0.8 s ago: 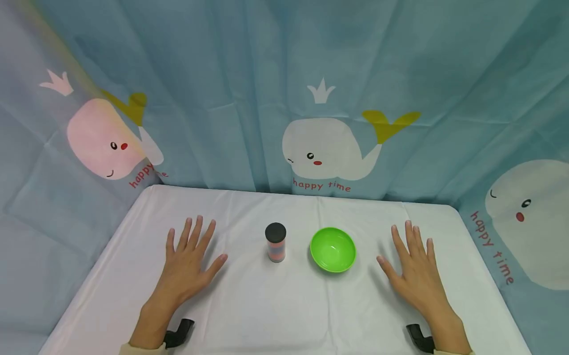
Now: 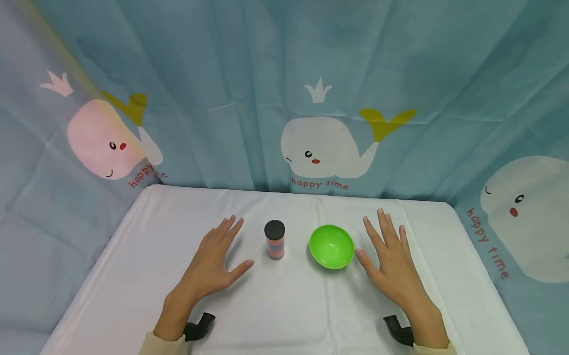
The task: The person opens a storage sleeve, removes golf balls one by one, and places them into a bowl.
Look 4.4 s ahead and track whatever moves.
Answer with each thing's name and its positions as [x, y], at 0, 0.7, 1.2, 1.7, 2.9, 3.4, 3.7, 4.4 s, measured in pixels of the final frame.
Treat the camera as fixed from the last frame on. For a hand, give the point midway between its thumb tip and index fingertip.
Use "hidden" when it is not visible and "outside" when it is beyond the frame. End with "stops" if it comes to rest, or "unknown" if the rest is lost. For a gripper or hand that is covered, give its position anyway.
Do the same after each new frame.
black sleeve cap: [275, 230] [275, 229] [275, 230] [276, 230] [291, 247] [291, 247] [290, 249] [290, 252]
orange golf ball: [276, 241] [275, 241] [276, 240] [276, 241] [279, 247] [279, 249] stops
blue golf ball: [276, 248] [275, 248] [276, 247] [276, 248] [265, 249] stops
orange golf ball: [276, 254] [276, 253] hidden hidden [254, 252] [253, 252] [253, 252] hidden
left hand: [241, 243] [272, 241] [275, 246] [276, 243] [273, 252] [272, 253] stops
right hand: [357, 238] [322, 233] [302, 230] [299, 232] [280, 251] [280, 251] [279, 253] [281, 256]

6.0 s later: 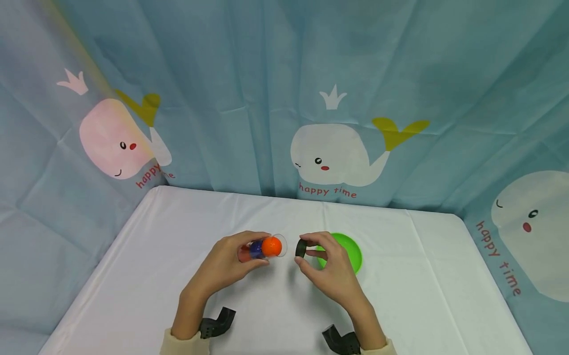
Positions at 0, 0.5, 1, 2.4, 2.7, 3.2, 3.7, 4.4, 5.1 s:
black sleeve cap: [300, 248] [296, 249] [291, 252] [283, 259] stops
right hand: [291, 252] [287, 254] [283, 257] [277, 262] [279, 260] [276, 260] [280, 256] stops

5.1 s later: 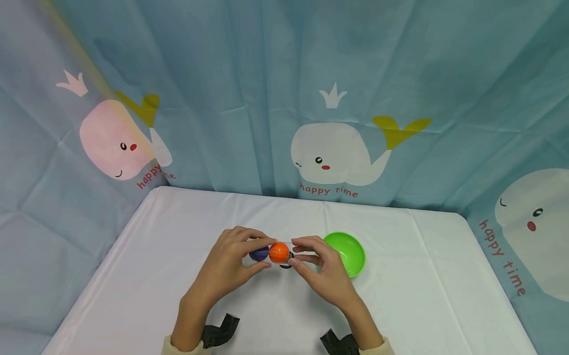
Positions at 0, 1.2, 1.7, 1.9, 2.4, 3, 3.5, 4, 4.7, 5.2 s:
orange golf ball: [279, 253] [285, 252] [284, 251] [286, 249] [294, 247] [319, 239] [336, 241] [343, 242] stops
right hand: [284, 255] [282, 255] [283, 255] [284, 254] [290, 252] [316, 243] [334, 242] [340, 243] stops

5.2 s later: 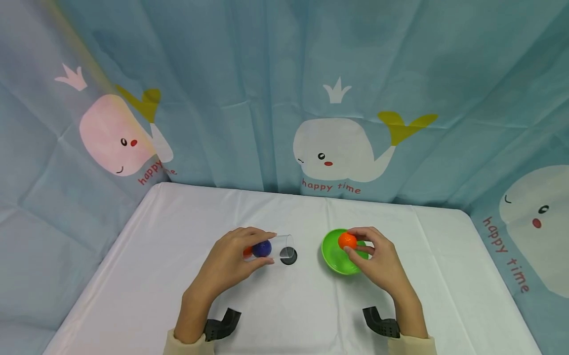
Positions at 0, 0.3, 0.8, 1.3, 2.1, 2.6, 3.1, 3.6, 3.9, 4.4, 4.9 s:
blue golf ball: [261, 248] [263, 249] [265, 249] [263, 251] [267, 251] [264, 251] [266, 253] [266, 252] [265, 249] [261, 243] [283, 244]
orange golf ball: [247, 251] [248, 252] [251, 252] [250, 254] [253, 254] [250, 254] [252, 257] hidden hidden hidden [261, 239]
right hand: [342, 243] [342, 244] [349, 237] [343, 237] [334, 239] [318, 247] [309, 250] [295, 252] [291, 249] [287, 250] [287, 247]

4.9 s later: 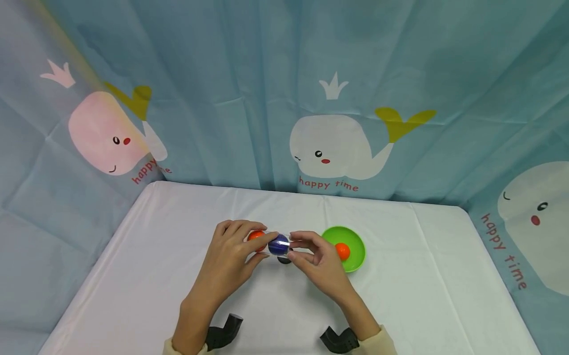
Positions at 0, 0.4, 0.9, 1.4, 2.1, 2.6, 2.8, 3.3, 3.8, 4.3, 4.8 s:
blue golf ball: [279, 245] [293, 246] [295, 244] [303, 240] [341, 229] [353, 229] [351, 231] [348, 234] [343, 235] [340, 238] [332, 253]
orange golf ball: [257, 240] [272, 242] [265, 244] hidden hidden hidden hidden hidden hidden hidden hidden
right hand: [283, 247] [285, 247] [288, 247] [299, 243] [339, 230] [350, 231] [348, 232] [342, 236] [337, 238] [334, 240] [342, 235]

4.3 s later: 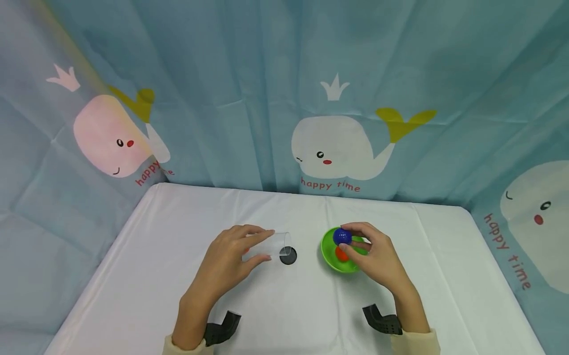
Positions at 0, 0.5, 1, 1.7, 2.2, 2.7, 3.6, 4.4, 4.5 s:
blue golf ball: [342, 238] [335, 255] stops
orange golf ball: hidden hidden hidden hidden hidden hidden [290, 246] [307, 239] [311, 236]
right hand: [337, 240] [344, 235] [344, 234] [313, 244] [299, 248] [291, 248] [287, 248] [303, 242] [306, 241]

